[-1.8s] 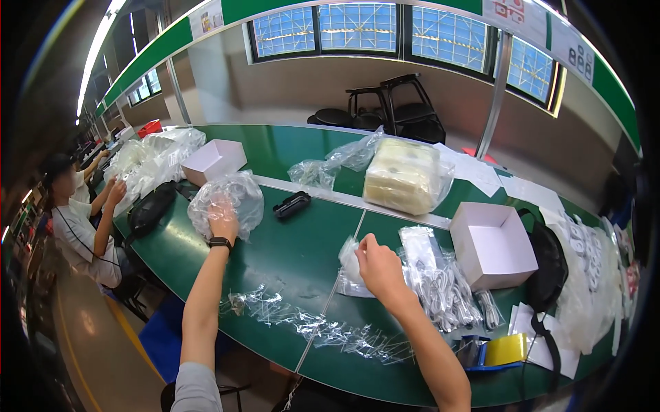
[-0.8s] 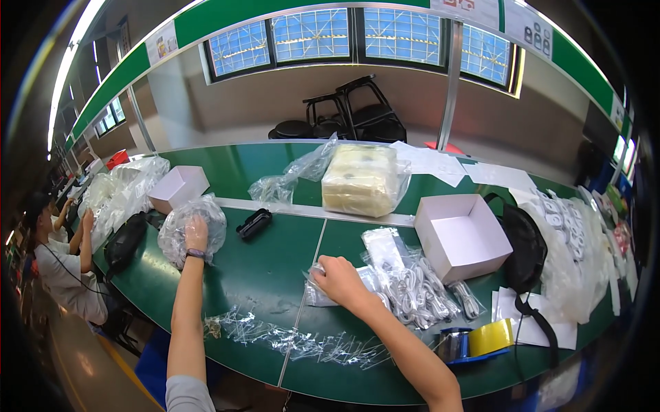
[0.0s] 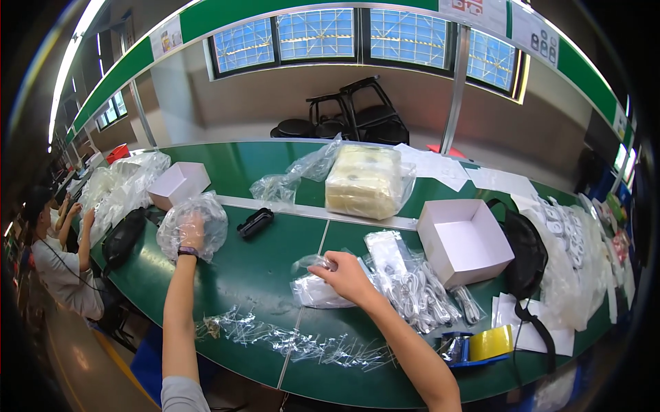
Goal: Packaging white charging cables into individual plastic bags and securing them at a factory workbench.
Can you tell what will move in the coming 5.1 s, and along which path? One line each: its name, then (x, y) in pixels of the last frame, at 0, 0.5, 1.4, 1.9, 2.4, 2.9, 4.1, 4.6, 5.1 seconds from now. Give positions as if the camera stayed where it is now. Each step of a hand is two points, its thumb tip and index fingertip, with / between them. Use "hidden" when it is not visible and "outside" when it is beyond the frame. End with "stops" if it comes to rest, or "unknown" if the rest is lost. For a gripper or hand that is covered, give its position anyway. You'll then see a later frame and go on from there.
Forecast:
small clear plastic bag: (311, 265) (317, 237) (298, 241) (284, 235) (307, 247) (304, 241) (315, 246) (315, 247) (313, 253)
coiled white charging cable: hidden (170, 230) (242, 308) (278, 284) (276, 255) (283, 270) (350, 224) (340, 233) (342, 238)
left hand: (197, 224)/(197, 214) (172, 226)/(169, 214) (233, 288)/(254, 290) (285, 246)/(298, 245) (298, 233)/(306, 231) (291, 224)/(297, 220) (307, 253)/(309, 253) (308, 257)/(311, 251) (312, 268)/(316, 248)
right hand: (311, 267)/(323, 267) (318, 245)/(321, 248) (306, 258)/(307, 249) (302, 278)/(309, 234) (305, 294)/(316, 274) (280, 281)/(288, 272) (332, 232)/(346, 228) (325, 240)/(331, 235) (336, 238)/(336, 238)

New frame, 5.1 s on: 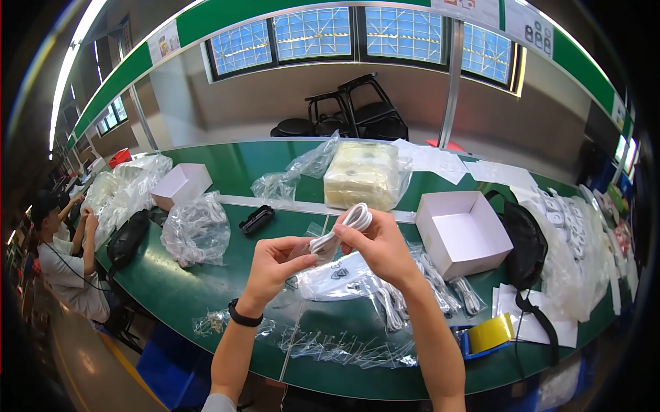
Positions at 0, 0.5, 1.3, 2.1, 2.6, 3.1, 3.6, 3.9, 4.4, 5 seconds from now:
small clear plastic bag: (315, 245) (330, 266) (322, 259) (321, 247) (328, 256) (328, 261) (319, 277) (316, 274) (325, 263) (415, 265)
coiled white charging cable: (341, 230) (338, 252) (324, 259) (324, 243) (328, 253) (329, 253) (317, 274) (316, 282) (323, 271) (417, 277)
left hand: (313, 260)/(318, 241) (329, 266)/(334, 248) (316, 244)/(326, 243) (309, 237)/(322, 236) (315, 241)/(324, 234) (341, 264)/(347, 261) (334, 255)/(339, 262) (324, 248)/(334, 253) (319, 247)/(329, 232) (275, 219)/(295, 218)
right hand: (335, 230)/(336, 230) (331, 248)/(340, 232) (322, 247)/(324, 222) (322, 250)/(329, 230) (325, 249)/(335, 235) (326, 240)/(335, 232) (322, 252)/(328, 246) (324, 236)/(332, 233) (317, 267)/(321, 245) (408, 253)/(417, 248)

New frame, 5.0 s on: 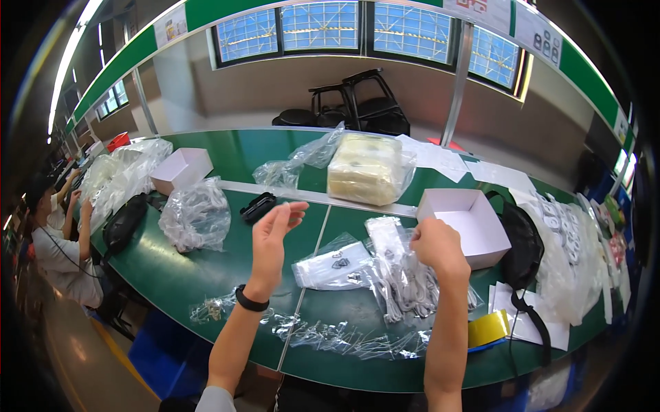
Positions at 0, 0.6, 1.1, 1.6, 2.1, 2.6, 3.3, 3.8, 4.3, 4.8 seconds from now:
small clear plastic bag: hidden hidden hidden hidden hidden (320, 265) (311, 226) (306, 240) (295, 223) (302, 227)
coiled white charging cable: hidden hidden hidden hidden hidden (184, 228) (236, 266) (293, 243) (274, 220) (281, 230)
left hand: (281, 205)/(301, 205) (209, 224)/(205, 223) (193, 222)/(189, 200) (224, 208)/(217, 195) (218, 215)/(217, 208) (186, 222)/(187, 220) (225, 245)/(235, 253) (320, 245)/(311, 224) (282, 202)/(289, 200) (270, 200)/(279, 201)
right hand: (410, 245)/(418, 241) (323, 282)/(325, 269) (330, 275)/(338, 263) (331, 277)/(333, 254) (330, 273)/(328, 271) (310, 284)/(327, 266) (309, 232)/(307, 235) (316, 246)/(322, 240) (297, 250)/(310, 243) (281, 250)/(287, 249)

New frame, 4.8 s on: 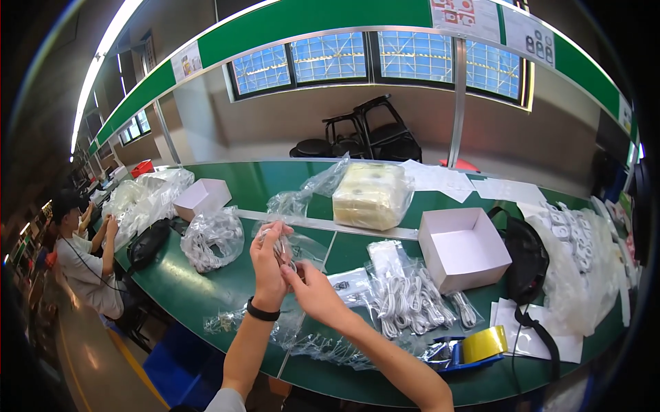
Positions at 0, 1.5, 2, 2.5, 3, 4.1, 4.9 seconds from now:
small clear plastic bag: (301, 249) (306, 289) (317, 278) (307, 279) (324, 273) (319, 274) (324, 280)
coiled white charging cable: (284, 252) (324, 233) (329, 232) (334, 231) (352, 224) (330, 256) (338, 255)
left hand: (273, 226)/(281, 227) (303, 257)/(302, 262) (306, 259)/(296, 261) (306, 251)/(314, 252) (341, 281)/(329, 264) (341, 273)/(331, 266) (323, 263)/(336, 265)
right hand: (283, 270)/(291, 269) (345, 230)/(346, 217) (347, 228)/(350, 217) (353, 224)/(354, 214) (370, 213)/(371, 207) (344, 245)/(339, 240) (353, 242)/(343, 237)

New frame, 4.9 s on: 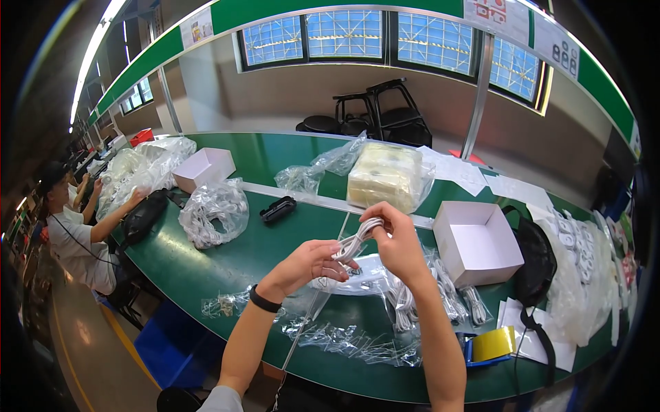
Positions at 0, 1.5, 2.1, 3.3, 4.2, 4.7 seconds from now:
small clear plastic bag: (338, 266) (337, 263) (339, 251) (342, 245) (339, 251) (322, 247)
coiled white charging cable: (357, 240) (353, 246) (348, 237) (350, 232) (341, 251) (321, 251)
left hand: (340, 248)/(352, 251) (343, 247)/(355, 251) (344, 242)/(353, 242) (334, 235)/(342, 236) (330, 232)/(337, 236) (321, 227)/(329, 230)
right hand: (374, 227)/(364, 221) (368, 237)/(363, 226) (362, 224)/(363, 212) (367, 219)/(366, 204) (350, 243)/(349, 225) (340, 240)/(348, 224)

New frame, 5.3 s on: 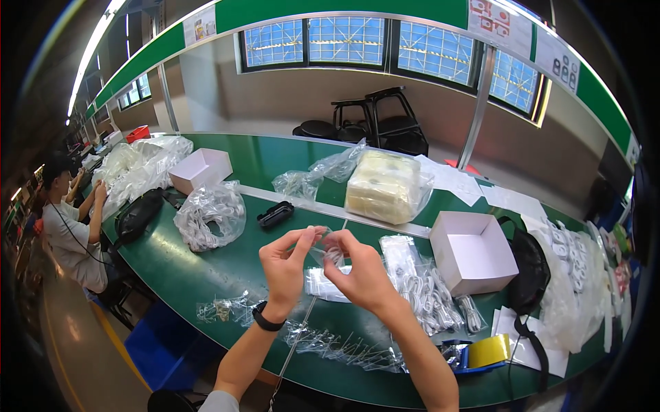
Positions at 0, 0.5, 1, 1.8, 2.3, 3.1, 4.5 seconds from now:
small clear plastic bag: (330, 248) (332, 260) (329, 244) (343, 279) (385, 308) (303, 258) (318, 275)
coiled white charging cable: (333, 253) (331, 268) (329, 249) (342, 283) (386, 315) (300, 268) (316, 280)
left hand: (309, 231)/(319, 229) (318, 234)/(327, 230) (323, 239)/(327, 236) (342, 260)/(343, 254) (369, 287)/(372, 283) (294, 244)/(300, 246) (316, 266)/(322, 266)
right hand: (323, 264)/(328, 248) (337, 242)/(333, 235) (341, 241)/(350, 230) (356, 258)/(352, 251) (386, 276)/(387, 273) (342, 360)/(338, 353) (356, 360)/(341, 346)

